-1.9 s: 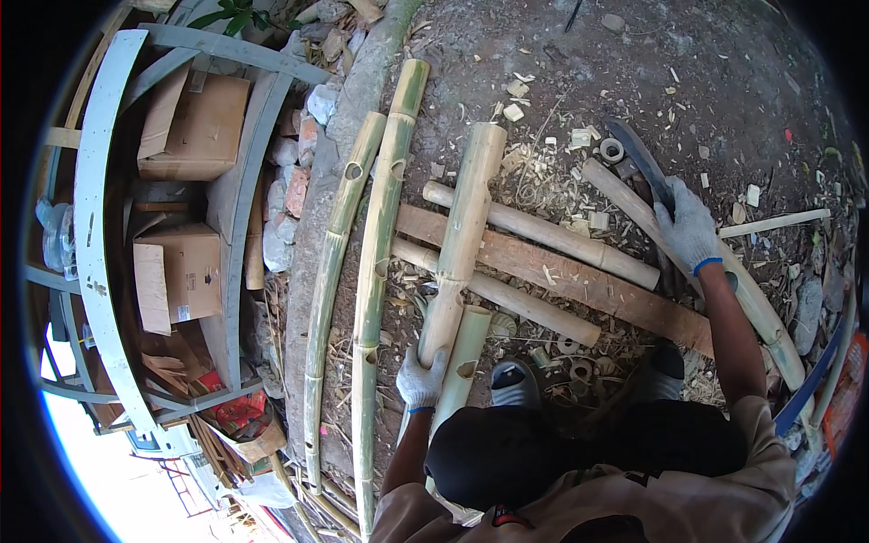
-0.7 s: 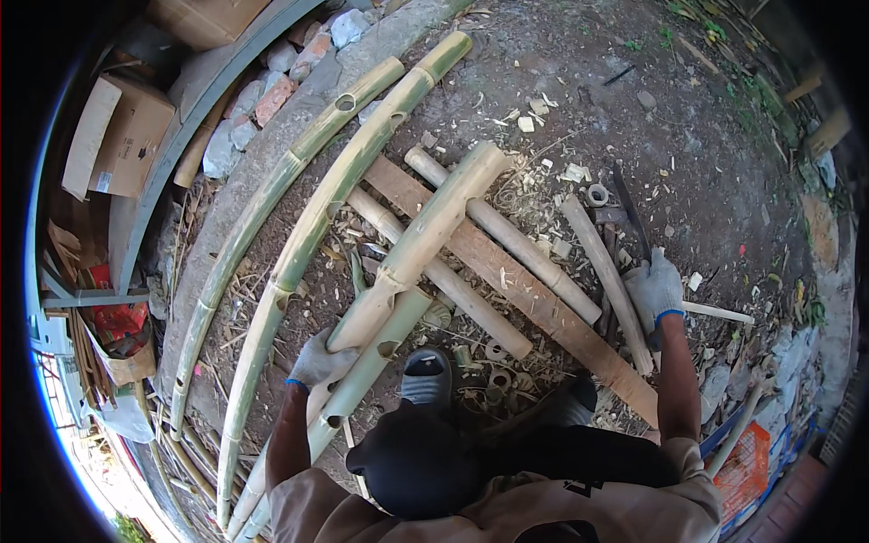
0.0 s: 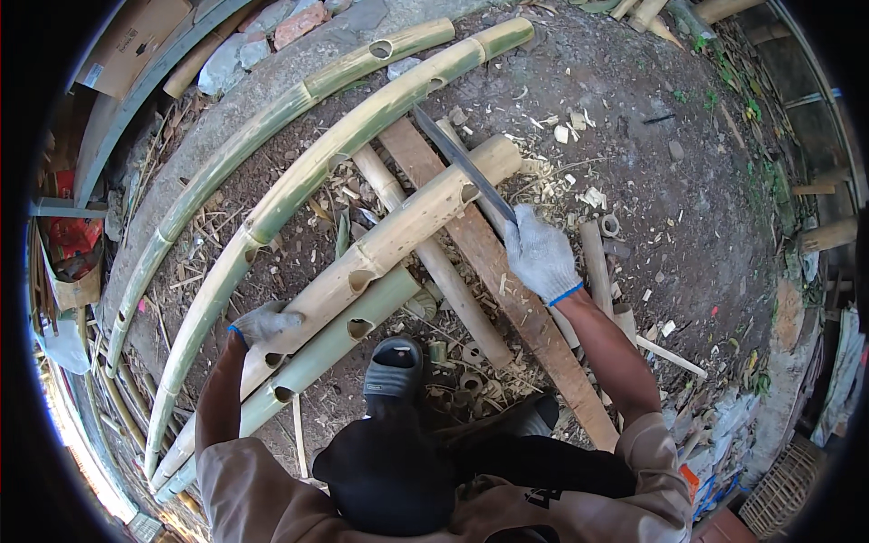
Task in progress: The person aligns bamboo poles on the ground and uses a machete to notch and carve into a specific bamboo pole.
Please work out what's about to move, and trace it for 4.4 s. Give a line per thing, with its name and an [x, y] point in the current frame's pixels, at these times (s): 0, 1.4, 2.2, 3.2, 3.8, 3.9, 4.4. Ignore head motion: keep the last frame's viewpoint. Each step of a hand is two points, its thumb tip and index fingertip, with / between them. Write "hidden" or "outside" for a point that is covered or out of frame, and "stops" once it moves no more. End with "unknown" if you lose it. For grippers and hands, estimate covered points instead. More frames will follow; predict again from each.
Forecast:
machete with dark handle: [482, 183] [471, 176] [466, 174] [469, 175] [467, 175] [467, 176] [474, 184]
thick tan and green bamboo pole with holes: [352, 269] [347, 286] [343, 288] [346, 283] [351, 280] [357, 282] [370, 285]
left hand: [300, 315]/[296, 310] [280, 327]/[292, 320] [277, 329]/[288, 320] [281, 325]/[295, 318] [298, 338]/[299, 320] [308, 344]/[303, 318] [328, 355]/[300, 321]

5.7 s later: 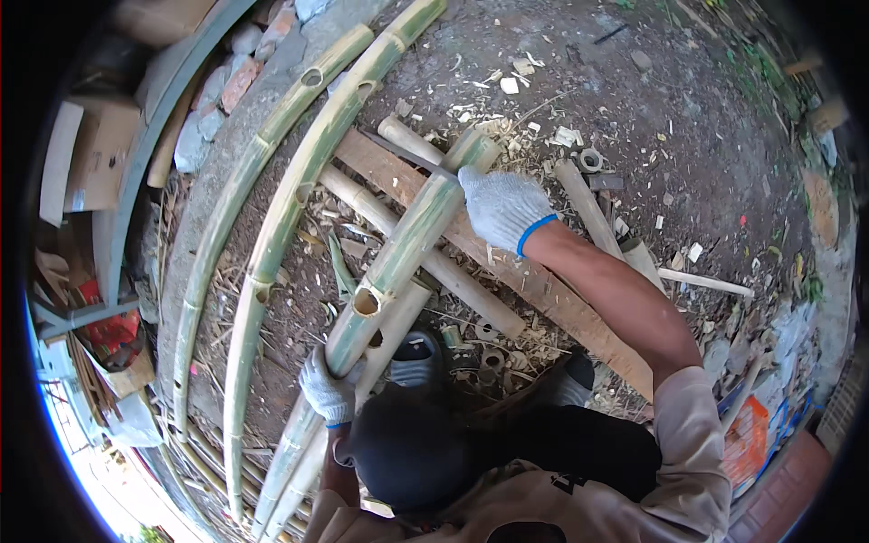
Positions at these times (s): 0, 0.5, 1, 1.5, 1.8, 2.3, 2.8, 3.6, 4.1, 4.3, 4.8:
machete with dark handle: [437, 170] [465, 197] [431, 191] [429, 192] [438, 191] [449, 194] [435, 185] [470, 160] [470, 122] [549, 61] [458, 161]
thick tan and green bamboo pole with holes: [376, 289] [347, 282] [352, 276] [353, 279] [366, 284] [382, 283] [389, 282] [382, 277] stops
left hand: [363, 357]/[318, 340] [327, 346]/[319, 325] [309, 331]/[313, 331] [316, 338]/[315, 331] [339, 352]/[320, 326] [362, 360]/[322, 335] [368, 358]/[323, 335] [364, 346]/[321, 325] stops
right hand: [482, 193]/[488, 183] [511, 240]/[518, 230] [481, 236]/[479, 214] [479, 236]/[478, 217] [487, 239]/[490, 219] [502, 241]/[501, 211] [479, 215]/[480, 198] [502, 187]/[506, 183] [498, 151]/[510, 156] [520, 122]/[523, 131] [492, 160]/[503, 163]

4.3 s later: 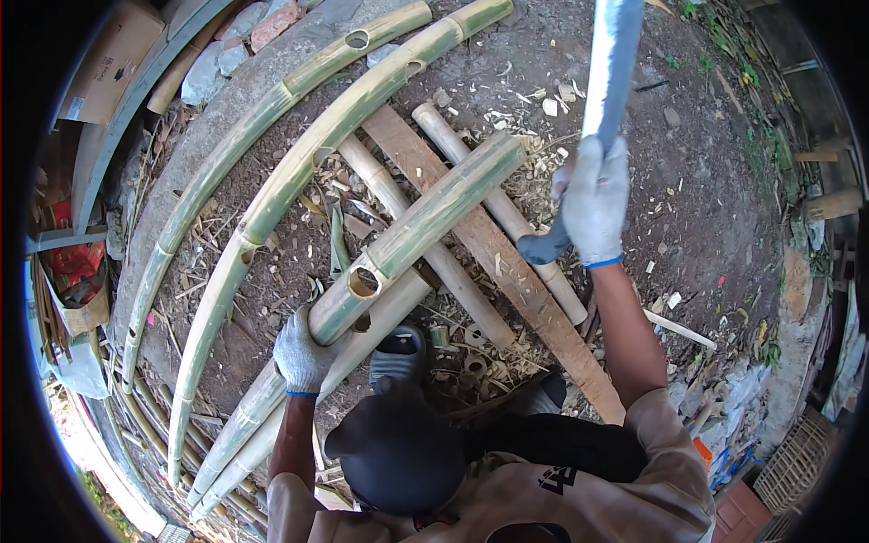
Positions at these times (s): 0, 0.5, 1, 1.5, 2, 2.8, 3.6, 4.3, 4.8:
machete with dark handle: [607, 102] [490, 168] [487, 166] [540, 104] [481, 153] [476, 167] [501, 163] [466, 171] [453, 171]
thick tan and green bamboo pole with holes: [373, 269] [374, 263] [372, 267] [366, 267] [366, 266] [370, 261] [380, 247] stops
left hand: [343, 330]/[308, 302] [343, 328]/[306, 302] [343, 328]/[306, 300] [338, 326]/[303, 300] [339, 328]/[303, 301] [341, 324]/[302, 297] [349, 314]/[313, 282] stops
right hand: [565, 149]/[562, 157] [525, 176]/[532, 180] [509, 193]/[522, 196] [532, 150]/[538, 159] [516, 172]/[521, 180] [497, 196]/[507, 195] [513, 209]/[524, 219] [495, 214]/[511, 214] [492, 215]/[512, 220]

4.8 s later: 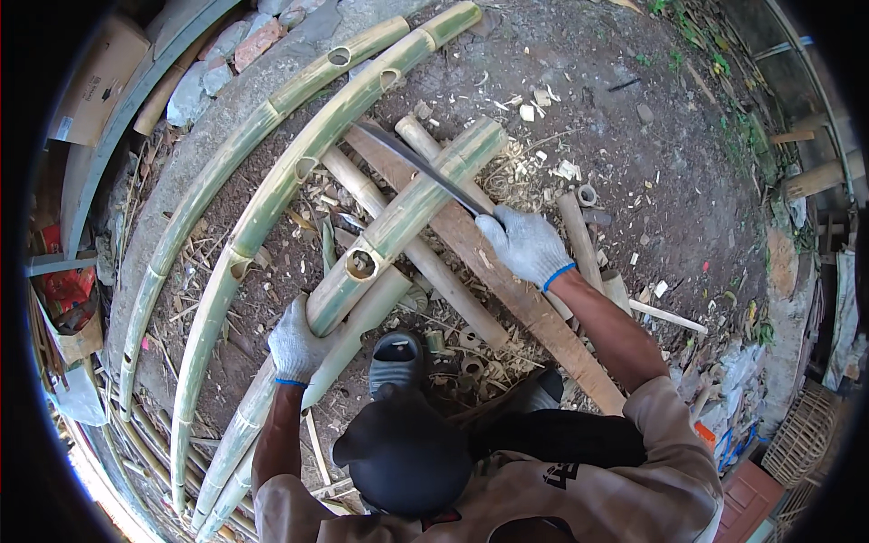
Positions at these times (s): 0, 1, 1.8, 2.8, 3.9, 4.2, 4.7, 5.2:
machete with dark handle: [439, 179] [462, 174] [458, 187] [458, 185] [476, 162] [607, 104] [527, 119] [454, 198]
thick tan and green bamboo pole with holes: [371, 252] [371, 250] [374, 252] [371, 255] [366, 261] [363, 268] [366, 264] [365, 259]
right hand: [479, 220]/[498, 224] [484, 221]/[504, 216] [486, 225]/[499, 221] [499, 227]/[502, 218] [510, 194]/[520, 191] [553, 139]/[554, 148] [532, 161]/[533, 171] [487, 224]/[491, 227]

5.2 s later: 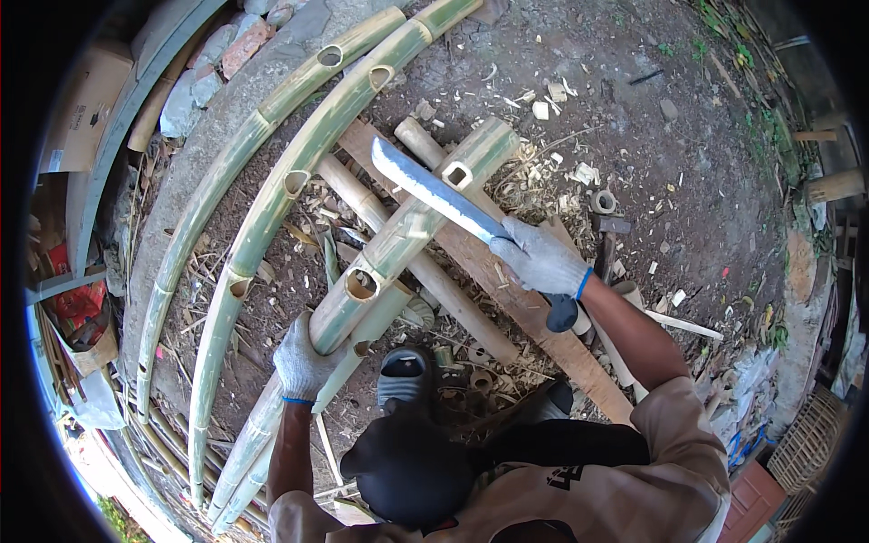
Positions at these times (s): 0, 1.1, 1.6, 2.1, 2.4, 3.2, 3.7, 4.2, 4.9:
machete with dark handle: [460, 209] [482, 175] [455, 184] [442, 189] [427, 197] [433, 188] [458, 186] [437, 180] [447, 193]
thick tan and green bamboo pole with holes: [371, 270] [373, 273] [373, 263] stops
right hand: [496, 239]/[501, 240] [509, 207]/[518, 206] [493, 225]/[512, 225] [476, 236]/[496, 234] [472, 236]/[491, 230] [478, 232]/[499, 230] [480, 223]/[504, 225] [473, 229]/[491, 224] [472, 228]/[493, 228]

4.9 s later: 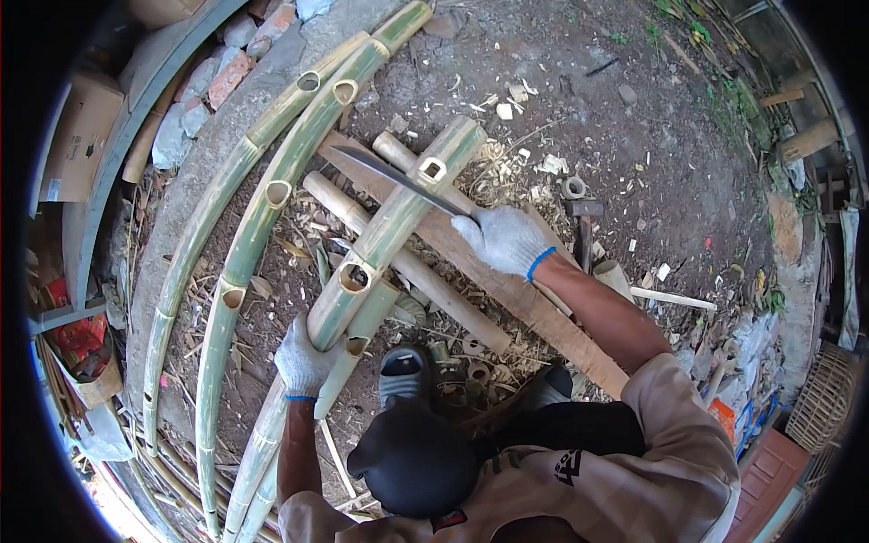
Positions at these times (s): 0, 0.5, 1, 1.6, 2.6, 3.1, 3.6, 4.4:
machete with dark handle: [422, 193] [403, 192] [396, 193] [441, 165] [413, 170] [426, 175] [406, 172] [402, 181]
thick tan and green bamboo pole with holes: [363, 265] [364, 260] [359, 265] [351, 259] [340, 268] [358, 268] [364, 271] [365, 273]
left hand: [340, 333]/[306, 310] [344, 334]/[309, 310] [339, 335]/[303, 311] [329, 332]/[310, 307] [294, 326]/[294, 320] [338, 344]/[312, 311] [348, 345]/[310, 317] [347, 338]/[309, 316]
right hand: [448, 221]/[470, 221] [447, 225]/[469, 225] [442, 225]/[466, 228] [479, 201]/[481, 205] [453, 198]/[465, 201] [463, 205]/[478, 206] [457, 209]/[472, 208] [465, 224]/[468, 209]

